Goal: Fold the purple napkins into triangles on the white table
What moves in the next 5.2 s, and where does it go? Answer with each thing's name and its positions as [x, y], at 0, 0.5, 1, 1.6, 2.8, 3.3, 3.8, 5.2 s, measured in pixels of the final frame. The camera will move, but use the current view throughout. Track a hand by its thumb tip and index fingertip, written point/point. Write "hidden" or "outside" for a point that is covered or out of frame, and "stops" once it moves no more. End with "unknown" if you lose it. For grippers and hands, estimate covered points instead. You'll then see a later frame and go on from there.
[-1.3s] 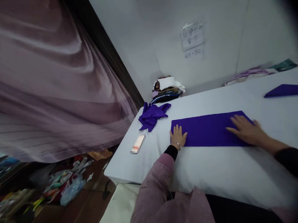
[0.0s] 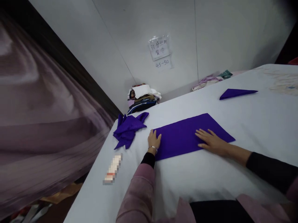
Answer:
purple cloth napkin: [190, 136] [191, 137] [200, 137] [206, 131] [204, 130] [204, 130] [203, 130] [200, 131]
left hand: [160, 135]/[156, 131] [156, 147]/[150, 143] [175, 126]/[168, 119] [200, 145]/[198, 138] [195, 149]/[195, 141] [192, 149]/[194, 140] [190, 150]/[193, 149] [210, 155]/[196, 140]
right hand: [199, 145]/[194, 134] [200, 154]/[192, 144] [183, 130]/[175, 126] [223, 124]/[212, 129] [219, 128]/[218, 119] [227, 133]/[228, 121] [231, 137]/[227, 126] [182, 133]/[178, 128]

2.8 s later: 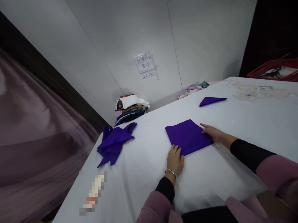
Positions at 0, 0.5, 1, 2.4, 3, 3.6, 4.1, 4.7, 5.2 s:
purple cloth napkin: [188, 136] [188, 137] [187, 137] [185, 138] [185, 138] [187, 138] [186, 139] [168, 153] [169, 153]
left hand: [181, 156]/[181, 148] [179, 157]/[180, 148] [177, 158]/[180, 157] [194, 161]/[182, 147] [193, 161]/[182, 147] unknown
right hand: [201, 133]/[199, 124] [207, 137]/[208, 126] [211, 141]/[207, 131] [169, 141]/[165, 136] [166, 129]/[165, 125] [209, 140]/[208, 135] [207, 140]/[205, 134] [193, 135]/[192, 132] [181, 133]/[181, 130]

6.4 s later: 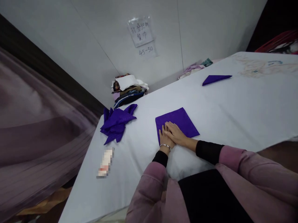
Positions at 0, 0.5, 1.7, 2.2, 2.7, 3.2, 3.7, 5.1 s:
left hand: [175, 135]/[172, 124] [175, 133]/[170, 126] [204, 144]/[196, 130] [205, 144]/[196, 129] [208, 146]/[198, 127] [169, 154]/[159, 144] [189, 147]/[180, 133] [178, 130]/[169, 124]
right hand: [165, 132]/[164, 123] [178, 136]/[174, 125] [178, 119]/[171, 111] [175, 105]/[172, 100] [186, 136]/[181, 124] [185, 142]/[180, 129] [186, 142]/[180, 131] [181, 120]/[179, 113]

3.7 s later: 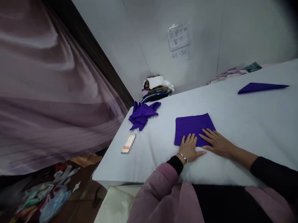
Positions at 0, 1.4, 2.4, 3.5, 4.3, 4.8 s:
left hand: [205, 152]/[198, 137] [196, 132]/[188, 125] unknown
right hand: [202, 147]/[198, 135] [202, 125]/[201, 117] [202, 123]/[202, 114] [207, 145]/[204, 132] [215, 162]/[209, 143] [210, 144]/[207, 131]

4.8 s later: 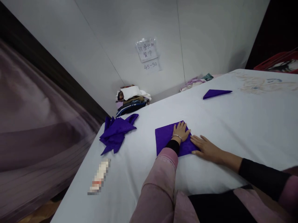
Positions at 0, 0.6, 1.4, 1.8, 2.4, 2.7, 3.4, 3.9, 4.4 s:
purple cloth napkin: [176, 139] [176, 139] [176, 139] [176, 139] [177, 142] [187, 147] stops
left hand: [190, 130]/[186, 124] [190, 130]/[186, 124] [190, 130]/[186, 124] [181, 125]/[178, 120] [165, 130]/[163, 129] [168, 143]/[164, 143] [187, 136]/[182, 127] [187, 136]/[178, 127] unknown
right hand: [192, 153]/[187, 139] [191, 150]/[186, 137] [195, 163]/[187, 148] [197, 163]/[189, 150] [200, 148]/[194, 149] [206, 132]/[200, 132] [186, 142]/[184, 132] [186, 141]/[185, 131] [197, 142]/[196, 132]

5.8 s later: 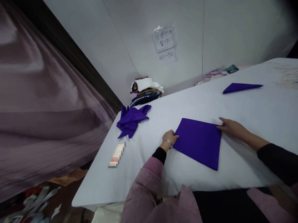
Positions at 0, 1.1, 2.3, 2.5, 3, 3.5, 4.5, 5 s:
purple cloth napkin: [198, 141] [202, 136] stops
left hand: [178, 136]/[175, 135] [193, 128]/[186, 120] [208, 123]/[211, 117] [208, 124]/[210, 118] unknown
right hand: [217, 126]/[218, 119] [192, 127]/[191, 119] [206, 132]/[205, 122] [207, 135]/[206, 124] [228, 171]/[225, 150] [226, 126]/[221, 116] [194, 108]/[194, 105] [210, 121]/[209, 114]

